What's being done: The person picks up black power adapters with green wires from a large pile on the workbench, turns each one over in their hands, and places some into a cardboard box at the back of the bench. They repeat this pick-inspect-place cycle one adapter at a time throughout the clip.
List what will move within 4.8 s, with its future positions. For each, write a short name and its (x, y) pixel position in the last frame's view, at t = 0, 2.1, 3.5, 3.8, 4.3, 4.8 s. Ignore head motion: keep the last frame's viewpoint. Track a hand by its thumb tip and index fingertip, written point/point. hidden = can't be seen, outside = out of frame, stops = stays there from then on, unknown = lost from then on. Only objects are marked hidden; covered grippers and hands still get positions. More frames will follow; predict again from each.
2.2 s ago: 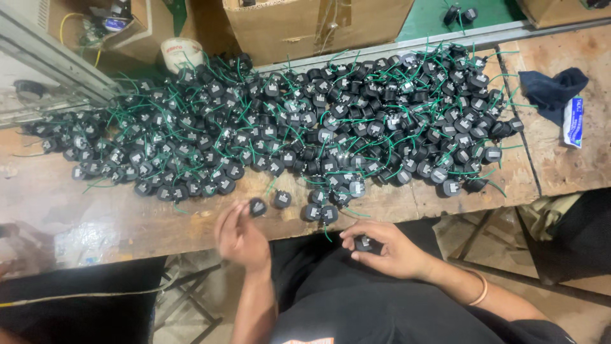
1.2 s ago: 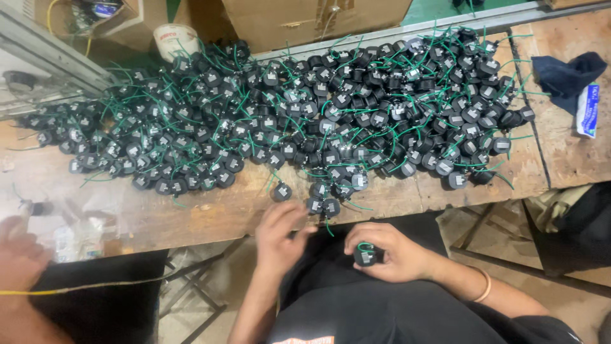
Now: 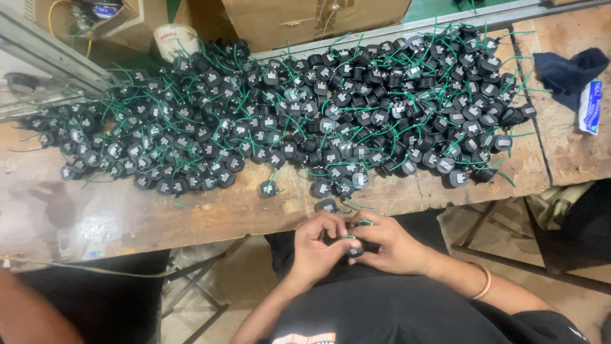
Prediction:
black adapter with green wire: (268, 188) (274, 200) (356, 219) (366, 224) hidden hidden
black adapter with green wire: (321, 189) (321, 189) (331, 212) (353, 223) (361, 226) hidden
black adapter with green wire: hidden hidden (324, 187) (324, 187) (323, 185) (352, 228)
left hand: (353, 238)/(329, 233) (267, 205)/(270, 198) (316, 201)/(320, 195) (344, 226)/(341, 216) (334, 185)/(327, 175) (337, 218)/(343, 214)

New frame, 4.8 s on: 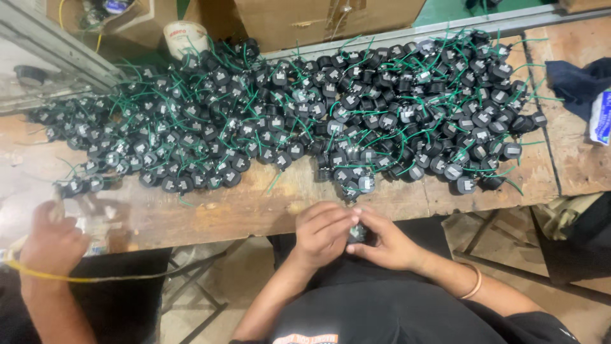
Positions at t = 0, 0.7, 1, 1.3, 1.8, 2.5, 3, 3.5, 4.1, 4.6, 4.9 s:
black adapter with green wire: (357, 232) (382, 222) (393, 237) (383, 238) (380, 242) (390, 224) (393, 229) (399, 224) (403, 212) (400, 213) (398, 216)
black adapter with green wire: (325, 174) (331, 174) (343, 200) (358, 236) (356, 238) (372, 214) (378, 217) (386, 211) (392, 198) (390, 199) (387, 202)
black adapter with green wire: hidden hidden (343, 179) (343, 179) (343, 179) (356, 238) (358, 231) (362, 222) (367, 195) (367, 199) (364, 205)
black adapter with green wire: (349, 191) (349, 191) (349, 191) (349, 191) (349, 191) (349, 191) (349, 191) (349, 191) (337, 213) (365, 220) (359, 227)
left hand: (342, 221)/(349, 218) (344, 185)/(340, 175) (320, 180)/(314, 177) (342, 218)/(347, 214) (351, 220)/(337, 220) (343, 218)/(339, 214) (354, 221)/(336, 214) (351, 205)/(348, 197) (327, 203)/(325, 197) (355, 225)/(349, 218) (348, 216)/(333, 211)
right hand: (353, 249)/(350, 212) (366, 240)/(373, 219) (365, 251)/(379, 235) (361, 253)/(352, 218) (359, 252)/(354, 227) (376, 236)/(363, 203) (365, 239)/(364, 214) (370, 230)/(372, 204) (386, 218)/(380, 189) (376, 221)/(380, 192) (373, 225)/(380, 195)

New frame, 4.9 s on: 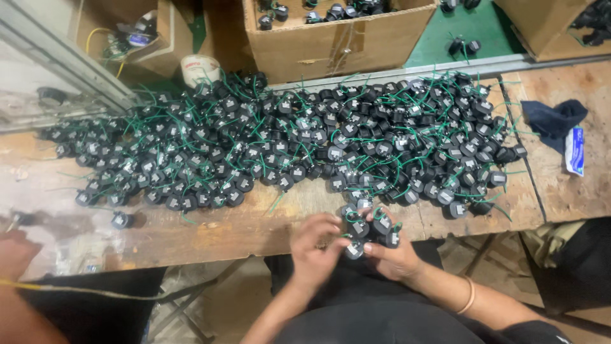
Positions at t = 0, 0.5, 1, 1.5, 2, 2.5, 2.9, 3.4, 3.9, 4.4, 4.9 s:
black adapter with green wire: hidden hidden hidden (328, 198) (368, 246) (365, 244) (359, 254) hidden hidden hidden hidden
black adapter with green wire: hidden hidden hidden (287, 184) (287, 184) (261, 219) (337, 238) (357, 247) (361, 249) (353, 253) hidden
black adapter with green wire: hidden hidden hidden (271, 177) (271, 177) (271, 177) (271, 177) (271, 177) (271, 177) (344, 239) (344, 263)
left hand: (344, 238)/(330, 233) (317, 199)/(308, 187) (332, 203)/(318, 176) (325, 202)/(323, 194) (360, 246)/(348, 239) (273, 205)/(264, 200) (324, 224)/(324, 223) (348, 251)/(342, 243) (293, 198)/(292, 189) (329, 228)/(334, 226) (340, 256)/(329, 245)

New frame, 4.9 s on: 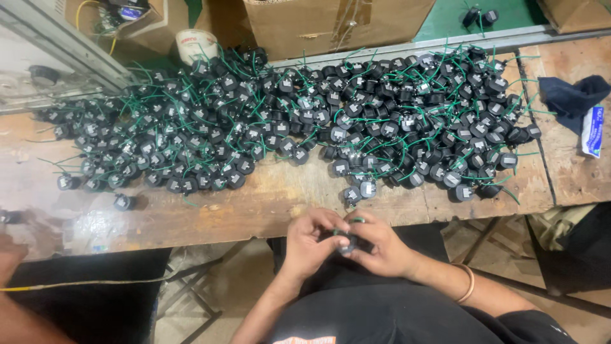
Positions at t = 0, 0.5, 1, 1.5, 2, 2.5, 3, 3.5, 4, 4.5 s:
black adapter with green wire: (346, 246) (369, 248) (377, 233) (379, 239) (390, 216) (393, 222) (401, 227) (402, 222) (397, 217) (398, 217)
black adapter with green wire: (299, 155) (301, 156) (359, 225) (356, 237) (376, 203) (379, 211) (387, 217) (389, 213) (386, 204) (388, 203)
black adapter with green wire: hidden hidden hidden hidden (277, 162) (357, 225) (362, 229) (367, 224) (363, 201) (365, 203)
black adapter with green wire: hidden hidden hidden hidden hidden (261, 188) (261, 188) (274, 186) (318, 232) (359, 220)
left hand: (343, 238)/(331, 227) (292, 165)/(289, 155) (347, 224)/(349, 216) (288, 164)/(283, 151) (284, 172)/(284, 170) (335, 210)/(337, 206) (269, 214)/(271, 216) (286, 191)/(269, 171) (323, 221)/(321, 217) (349, 229)/(343, 214)
right hand: (345, 253)/(343, 231) (347, 262)/(359, 244) (351, 243)/(351, 220) (353, 253)/(352, 230) (374, 221)/(364, 194) (369, 231)/(367, 204) (377, 237)/(375, 212) (383, 230)/(380, 207) (377, 224)/(378, 197) (373, 225)/(380, 196)

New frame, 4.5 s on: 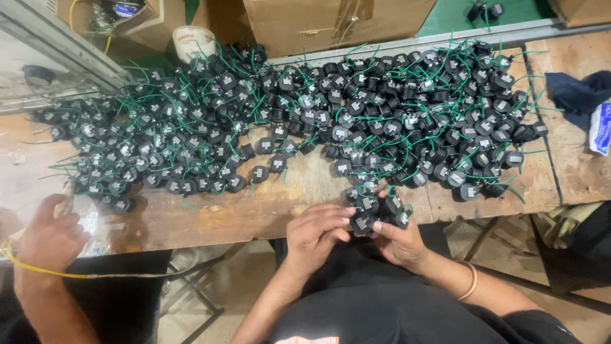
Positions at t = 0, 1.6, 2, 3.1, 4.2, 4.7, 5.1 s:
black adapter with green wire: (259, 174) (253, 181) (349, 216) (359, 216) hidden hidden hidden
black adapter with green wire: (278, 163) (278, 163) (278, 163) (332, 213) (358, 226) (369, 218) hidden
black adapter with green wire: (265, 145) (265, 145) (265, 145) (265, 145) (265, 145) (263, 149) (355, 222)
left hand: (351, 232)/(345, 217) (250, 189)/(249, 184) (343, 208)/(349, 201) (317, 204)/(328, 199) (359, 215)/(344, 209) (266, 158)/(269, 154) (339, 200)/(341, 200)
right hand: (376, 226)/(383, 196) (367, 31)/(379, 24) (353, 233)/(341, 203) (351, 231)/(347, 196) (355, 235)/(350, 216) (357, 228)/(352, 203) (349, 238)/(343, 214)

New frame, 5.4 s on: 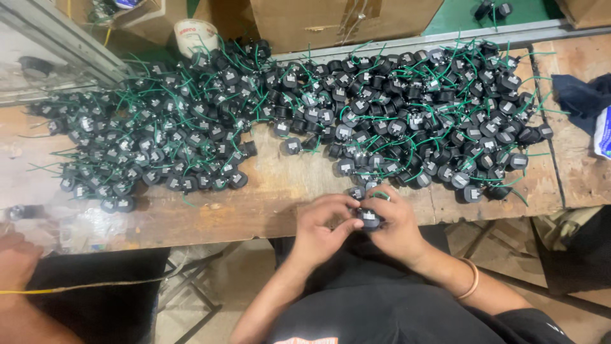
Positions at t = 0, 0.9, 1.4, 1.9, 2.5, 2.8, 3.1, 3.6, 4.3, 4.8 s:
black adapter with green wire: (368, 220) (392, 234) (357, 262) (368, 258) (355, 251) (372, 255) (384, 258) (380, 240) (374, 256) (407, 229)
black adapter with green wire: hidden hidden hidden hidden hidden (235, 173) (237, 173) (284, 223) (346, 248) (380, 222)
bunch of black adapters with green wires: (196, 172) (200, 167) (302, 177) (310, 182) stops
bunch of black adapters with green wires: hidden hidden (184, 119) (186, 125) (263, 156) stops
left hand: (358, 223)/(346, 217) (202, 156)/(192, 148) (316, 175)/(295, 160) (216, 116)/(191, 101) (269, 166)/(249, 144) (241, 184)/(228, 164) (236, 197)/(237, 187) (272, 215)/(275, 214) (332, 246)/(316, 237) (241, 199)/(239, 184)
right hand: (363, 222)/(362, 205) (366, 249)/(376, 234) (336, 274)/(348, 261) (347, 269)/(358, 258) (337, 262)/(347, 252) (350, 269)/(362, 258) (357, 272)/(371, 261) (355, 258)/(343, 217) (348, 264)/(345, 246) (386, 243)/(364, 223)

